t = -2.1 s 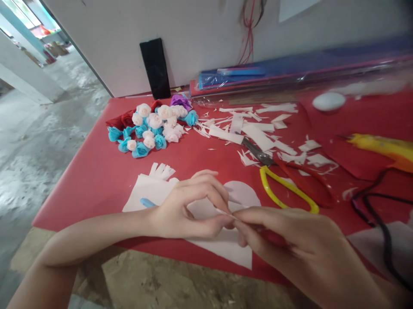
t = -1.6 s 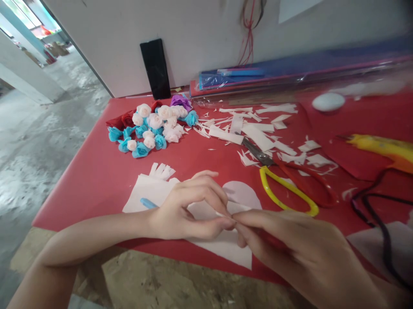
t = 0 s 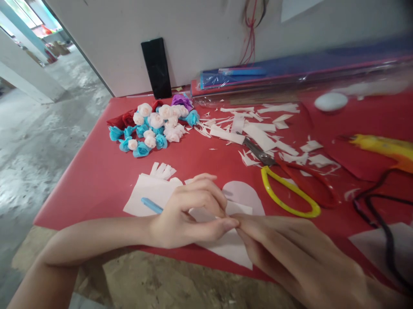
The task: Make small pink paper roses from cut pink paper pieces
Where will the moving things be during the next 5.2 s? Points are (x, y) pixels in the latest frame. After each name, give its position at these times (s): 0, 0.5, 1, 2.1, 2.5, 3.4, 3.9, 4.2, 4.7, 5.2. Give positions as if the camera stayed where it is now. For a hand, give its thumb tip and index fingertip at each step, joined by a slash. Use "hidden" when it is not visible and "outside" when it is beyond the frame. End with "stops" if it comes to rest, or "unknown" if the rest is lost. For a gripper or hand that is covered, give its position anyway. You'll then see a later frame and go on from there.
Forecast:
thin stick with pink paper-wrapped tip: (235, 221) (238, 219) (235, 216) (233, 208) (236, 204) (223, 195) (224, 195) (219, 199) (233, 199) (233, 194)
pink paper petal: hidden hidden hidden hidden hidden (196, 185) (194, 182) (200, 184) (234, 187) (234, 185)
left hand: (239, 222)/(217, 225) (248, 230)/(232, 218) (236, 222)/(235, 223) (231, 212)/(227, 215) (229, 203)/(222, 203) (193, 185)/(195, 187) (187, 174)/(188, 178) (197, 174)/(196, 168) (230, 178)/(228, 174) (229, 186)/(236, 181)
right hand: (258, 236)/(235, 232) (258, 228)/(243, 241) (238, 219)/(242, 253) (249, 207)/(231, 216) (251, 202)/(233, 213) (226, 197)/(230, 207) (225, 198)/(230, 207) (229, 195)/(230, 205) (241, 204)/(241, 212) (238, 199)/(237, 205)

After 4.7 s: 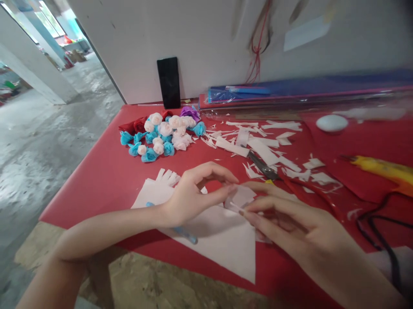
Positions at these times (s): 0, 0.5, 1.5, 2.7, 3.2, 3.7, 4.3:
thin stick with pink paper-wrapped tip: (239, 209) (238, 204) (247, 205) (250, 208) (250, 221) hidden hidden
pink paper petal: (241, 197) (240, 195) (242, 203) (245, 203) (246, 212) (246, 214) (244, 209)
left hand: (236, 189)/(235, 185) (235, 196)/(242, 191) (242, 204)/(250, 209) (228, 176)/(247, 189) (244, 216)/(248, 217) (247, 221)/(241, 220) (247, 217)/(237, 220)
right hand: (246, 214)/(246, 222) (244, 209)/(242, 214) (247, 210)/(245, 215) (246, 212)/(256, 221) (244, 217)/(250, 227) (248, 224)/(243, 224) (245, 222)/(242, 222)

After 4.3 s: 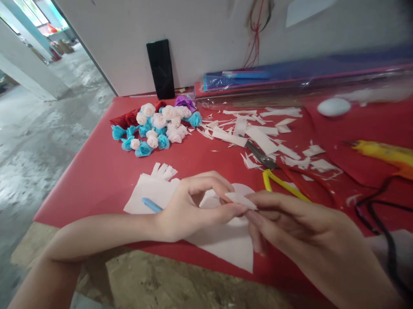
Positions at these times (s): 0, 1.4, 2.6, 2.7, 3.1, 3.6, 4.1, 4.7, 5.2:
pink paper petal: (241, 201) (242, 200) (241, 202) (241, 202) (240, 201) (243, 199) (243, 201) (255, 211) (249, 204)
left hand: (244, 210)/(234, 213) (240, 210)/(239, 212) (243, 210)/(234, 211) (244, 212)/(233, 213) (243, 209)/(238, 208) (240, 203)/(242, 205) (234, 200)/(237, 197) (243, 216)/(252, 224) (237, 201)/(244, 213)
right hand: (243, 214)/(239, 215) (245, 208)/(248, 221) (236, 215)/(237, 209) (238, 215)/(238, 215) (240, 212)/(245, 229) (240, 209)/(243, 222) (251, 210)/(250, 219) (249, 218)/(267, 234) (242, 212)/(244, 211)

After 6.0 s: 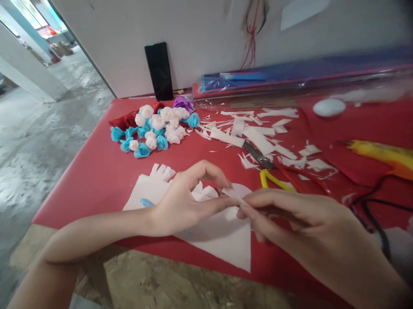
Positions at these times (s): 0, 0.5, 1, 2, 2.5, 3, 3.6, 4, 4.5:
thin stick with pink paper-wrapped tip: (243, 203) (239, 206) (235, 198) (241, 199) (240, 203) (237, 207) (236, 211) (238, 215) hidden
pink paper petal: (236, 197) (231, 201) (230, 194) (233, 193) (232, 198) (230, 203) (231, 208) (234, 213) (234, 206)
left hand: (240, 201)/(224, 190) (233, 204)/(219, 193) (234, 197)/(216, 190) (236, 204)/(237, 198) (239, 208)/(238, 210) (239, 210)/(231, 213) (235, 211)/(233, 218) (239, 215)/(234, 223) (238, 208)/(228, 213)
right hand: (245, 207)/(240, 221) (241, 215)/(234, 220) (244, 198)/(239, 211) (240, 203)/(243, 219) (236, 208)/(244, 223) (248, 209)/(237, 223) (246, 212)/(235, 227) (250, 213)/(241, 233) (247, 208)/(240, 226)

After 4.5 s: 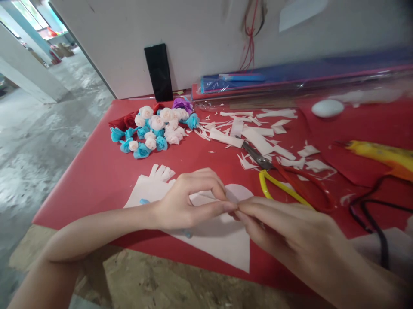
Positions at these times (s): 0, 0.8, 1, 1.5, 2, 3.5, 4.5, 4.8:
thin stick with pink paper-wrapped tip: hidden hidden hidden hidden (235, 201) hidden (238, 213) (272, 236)
pink paper petal: (232, 206) (229, 204) (230, 204) (230, 204) (230, 197) (231, 205) (233, 210) (231, 213)
left hand: (236, 208)/(226, 213) (232, 202)/(220, 210) (232, 202)/(220, 210) (233, 204)/(220, 214) (228, 196)/(232, 198) (233, 205)/(224, 210) (238, 218)/(235, 212) (234, 216)/(235, 215)
right hand: (245, 208)/(238, 226) (248, 208)/(232, 218) (247, 210)/(236, 223) (243, 208)/(237, 226) (250, 205)/(235, 211) (267, 212)/(234, 220) (235, 214)/(246, 247) (235, 221)/(249, 251)

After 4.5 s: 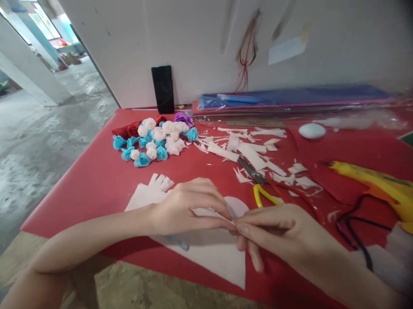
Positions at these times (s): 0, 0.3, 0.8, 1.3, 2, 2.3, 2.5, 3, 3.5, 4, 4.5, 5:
thin stick with pink paper-wrapped tip: (235, 225) (266, 248) (274, 264) (247, 240) (232, 221) (232, 220) (238, 221) (274, 268) (257, 260) (233, 219) (230, 214) (230, 214)
pink paper petal: (230, 222) (228, 225) (231, 232) (231, 229) (224, 218) (225, 217) (232, 216) (235, 228) (232, 231) (228, 216) (226, 211) (225, 212)
left hand: (235, 230)/(232, 224) (231, 227)/(232, 227) (231, 224)/(231, 232) (229, 225)/(232, 231) (230, 219)/(228, 224) (231, 220)/(227, 224) (233, 221)/(234, 219) (235, 233)/(239, 235) (233, 236)/(229, 239) (227, 218)/(223, 224) (228, 215)/(223, 220) (227, 214)/(223, 219)
right hand: (232, 226)/(242, 259) (232, 232)/(244, 263) (232, 235)/(247, 265) (229, 225)/(241, 246) (265, 241)/(225, 226) (257, 235)/(226, 230) (236, 223)/(240, 243) (235, 241)/(247, 263) (230, 244)/(244, 266) (251, 216)/(239, 232) (270, 246)/(226, 224) (268, 235)/(227, 221)

